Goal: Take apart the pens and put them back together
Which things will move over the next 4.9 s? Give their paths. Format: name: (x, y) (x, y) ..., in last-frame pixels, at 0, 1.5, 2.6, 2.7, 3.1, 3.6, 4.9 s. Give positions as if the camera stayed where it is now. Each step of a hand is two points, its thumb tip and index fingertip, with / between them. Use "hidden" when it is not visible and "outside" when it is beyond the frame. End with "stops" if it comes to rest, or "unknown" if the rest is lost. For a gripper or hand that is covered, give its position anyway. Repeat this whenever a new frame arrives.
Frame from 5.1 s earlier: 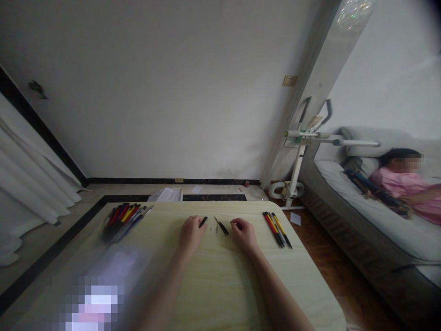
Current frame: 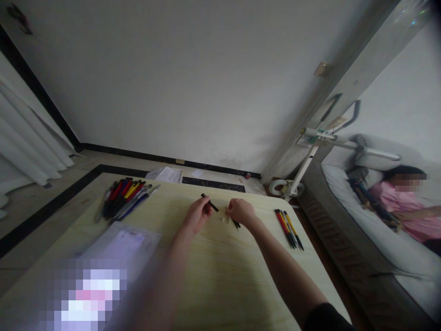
small white pen clicker piece: (223, 219) (223, 217) (221, 209) (219, 211) (219, 214) stops
right hand: (229, 211)/(230, 210) (226, 218)/(224, 220) (225, 210)/(224, 210) (224, 213)/(223, 212) (224, 217)/(221, 216) stops

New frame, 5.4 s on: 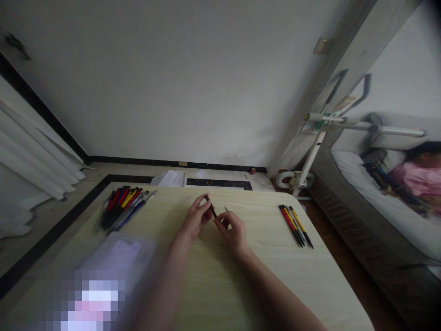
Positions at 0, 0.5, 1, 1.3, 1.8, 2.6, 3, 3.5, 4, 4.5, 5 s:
black pen barrel: (212, 207) (212, 208) (212, 208) (213, 208) (213, 210) (213, 209) (209, 207) (204, 203) (199, 201) stops
left hand: (210, 204)/(208, 195) (211, 204)/(211, 196) (211, 205)/(212, 196) (211, 205)/(213, 196) (212, 205)/(215, 200) (212, 206)/(213, 198) (208, 203)/(208, 198) (203, 201)/(204, 198) (196, 199)/(200, 195) (195, 199)/(196, 197) (194, 199)/(196, 199)
right hand: (217, 221)/(218, 222) (217, 222)/(217, 221) (216, 223)/(216, 221) (216, 224)/(216, 221) (215, 224)/(216, 222) (215, 224)/(216, 222) (215, 224)/(217, 219) (216, 224)/(217, 220) (217, 223)/(218, 220) (230, 214)/(229, 211) (236, 209)/(236, 206)

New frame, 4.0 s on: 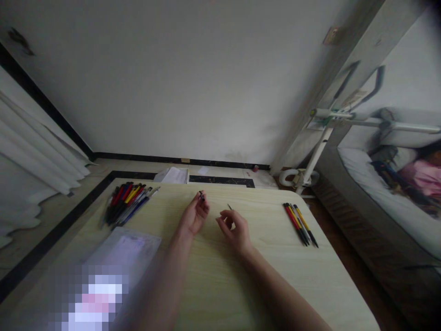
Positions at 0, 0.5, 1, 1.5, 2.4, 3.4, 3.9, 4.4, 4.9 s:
thin ink refill: (229, 208) (229, 208) (229, 208) (229, 208) (229, 208) (232, 216) (232, 218) (235, 212) (240, 221)
right hand: (221, 220)/(221, 217) (234, 211)/(232, 208) (240, 206)/(239, 203) (236, 205)/(234, 204) (231, 208)/(234, 209) (229, 207)/(232, 202) (231, 206)/(234, 208) (238, 203)/(239, 208) (241, 209)/(242, 213)

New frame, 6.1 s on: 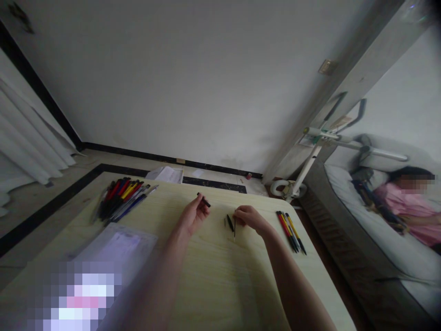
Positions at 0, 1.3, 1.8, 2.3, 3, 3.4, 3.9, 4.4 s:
thin ink refill: (235, 224) (240, 221) (241, 221) (241, 220) (244, 215) (237, 215) (234, 203) (230, 203)
right hand: (236, 215)/(235, 219) (245, 211)/(242, 214) (245, 211)/(243, 214) (246, 211)/(244, 214) (253, 208)/(254, 210) (246, 203)/(247, 203) (239, 198)/(241, 197) (237, 198)/(238, 200)

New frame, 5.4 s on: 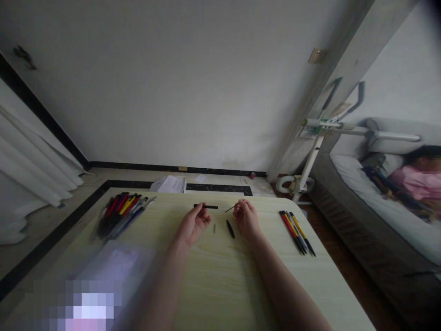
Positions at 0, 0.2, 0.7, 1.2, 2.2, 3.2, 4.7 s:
thin ink refill: (232, 208) (231, 206) (232, 204) (230, 205) (226, 207) (223, 208) (221, 210)
right hand: (241, 201)/(242, 206) (241, 202)/(242, 206) (242, 201)/(242, 204) (240, 202)/(241, 205) (231, 208)/(231, 207) (229, 209)/(227, 211) (225, 212)/(223, 212)

